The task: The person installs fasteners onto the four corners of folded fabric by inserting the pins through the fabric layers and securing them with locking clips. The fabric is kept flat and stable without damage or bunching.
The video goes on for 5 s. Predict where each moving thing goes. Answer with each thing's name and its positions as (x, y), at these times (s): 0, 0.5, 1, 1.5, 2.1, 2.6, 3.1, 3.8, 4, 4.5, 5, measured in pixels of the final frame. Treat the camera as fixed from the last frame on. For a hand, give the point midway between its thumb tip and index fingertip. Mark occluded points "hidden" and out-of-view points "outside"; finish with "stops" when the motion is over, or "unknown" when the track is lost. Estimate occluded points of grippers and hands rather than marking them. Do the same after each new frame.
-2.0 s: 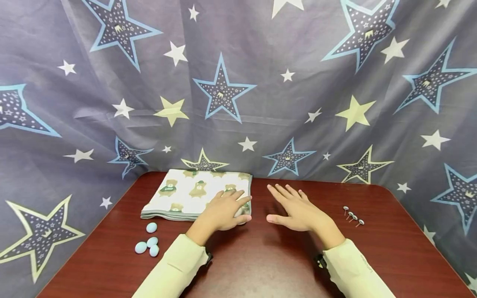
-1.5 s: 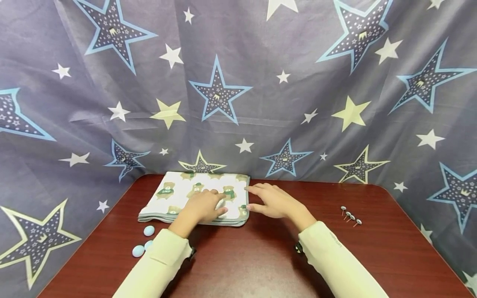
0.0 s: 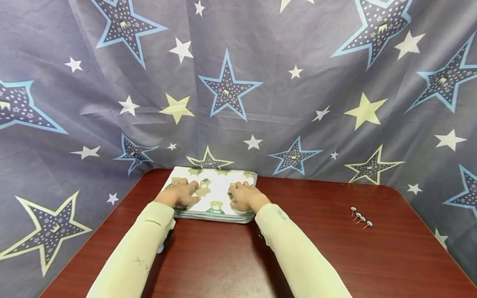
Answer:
folded bear-print fabric: (208, 195) (208, 194) (211, 196) (224, 198) (238, 200) (249, 202) (257, 204) (264, 208) (265, 209) (266, 213) (266, 216)
left hand: (194, 194) (195, 195) (199, 195) (211, 197) (225, 198) (237, 199) (245, 201) (251, 205) (251, 206) (251, 211) (251, 214)
right hand: (224, 198) (225, 199) (228, 200) (241, 202) (256, 205) (268, 207) (276, 209) (284, 213) (285, 214) (288, 219) (289, 222)

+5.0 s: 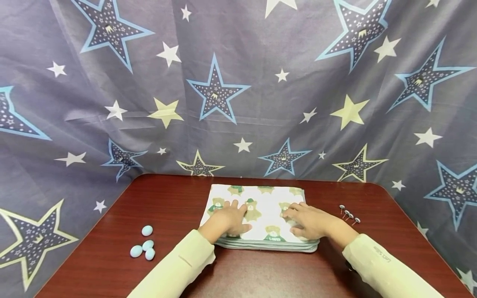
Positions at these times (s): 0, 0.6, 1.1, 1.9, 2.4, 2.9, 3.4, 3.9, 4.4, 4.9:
metal pin with blue head: (342, 208) (342, 208) hidden hidden hidden hidden (338, 195) (328, 190) (302, 189) (283, 201)
left hand: (243, 215) (265, 227) (275, 241) (273, 236) (277, 235) (277, 234) (274, 226) (271, 216) (263, 205) (262, 201)
right hand: (280, 222) (285, 220) (306, 208) (331, 201) (338, 205) (340, 199) (327, 195) (316, 190) (291, 187) (271, 203)

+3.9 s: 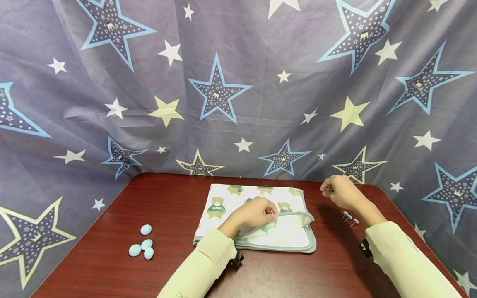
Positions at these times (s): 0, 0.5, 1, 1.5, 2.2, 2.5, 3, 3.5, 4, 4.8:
metal pin with blue head: (328, 190) (302, 190) (283, 201) (276, 205) (275, 202) (274, 201) hidden hidden hidden hidden
left hand: (270, 216) (263, 205) (262, 201) (262, 201) (263, 202) (263, 202) (263, 202) (264, 204) (265, 204) (248, 199)
right hand: (316, 191) (291, 188) (271, 203) (269, 206) (267, 199) (265, 198) (266, 199) (269, 202) stops

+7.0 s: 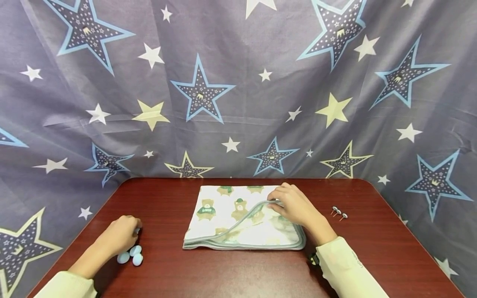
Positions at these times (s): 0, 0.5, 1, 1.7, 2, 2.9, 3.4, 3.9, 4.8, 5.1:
light blue round locking cap: (139, 230) (141, 221) (164, 195) (208, 178) (231, 184) (257, 189) (261, 193) stops
left hand: (134, 230) (141, 219) (162, 193) (205, 176) (228, 183) (252, 187) (256, 192) stops

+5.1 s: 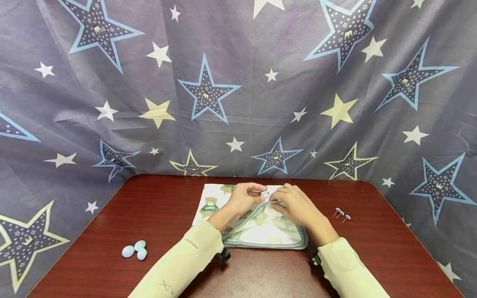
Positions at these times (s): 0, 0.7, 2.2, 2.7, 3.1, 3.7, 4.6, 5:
left hand: (260, 193) (260, 194) (259, 199) (254, 190) (245, 181) (224, 177) (219, 190) (227, 191)
right hand: (264, 204) (266, 201) (269, 200) (280, 198) (293, 202) (313, 206) (323, 211) (324, 210)

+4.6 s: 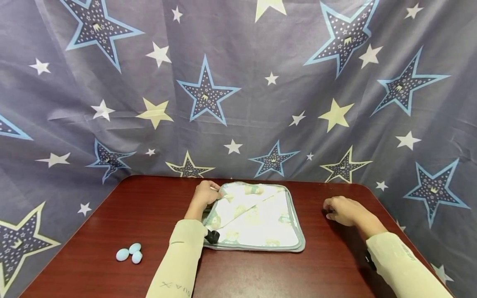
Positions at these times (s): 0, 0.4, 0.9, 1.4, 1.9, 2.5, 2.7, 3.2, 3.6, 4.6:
metal pin with blue head: hidden hidden hidden hidden hidden hidden hidden (291, 191) (280, 195) hidden
left hand: (216, 192) (224, 193) (249, 221) (258, 246) (259, 245) (259, 225) (255, 215) (250, 198) (248, 192) (251, 191)
right hand: (319, 214) (321, 213) (321, 211) (317, 208) (310, 204) (299, 204) (295, 201) (283, 193) (272, 196) (259, 201)

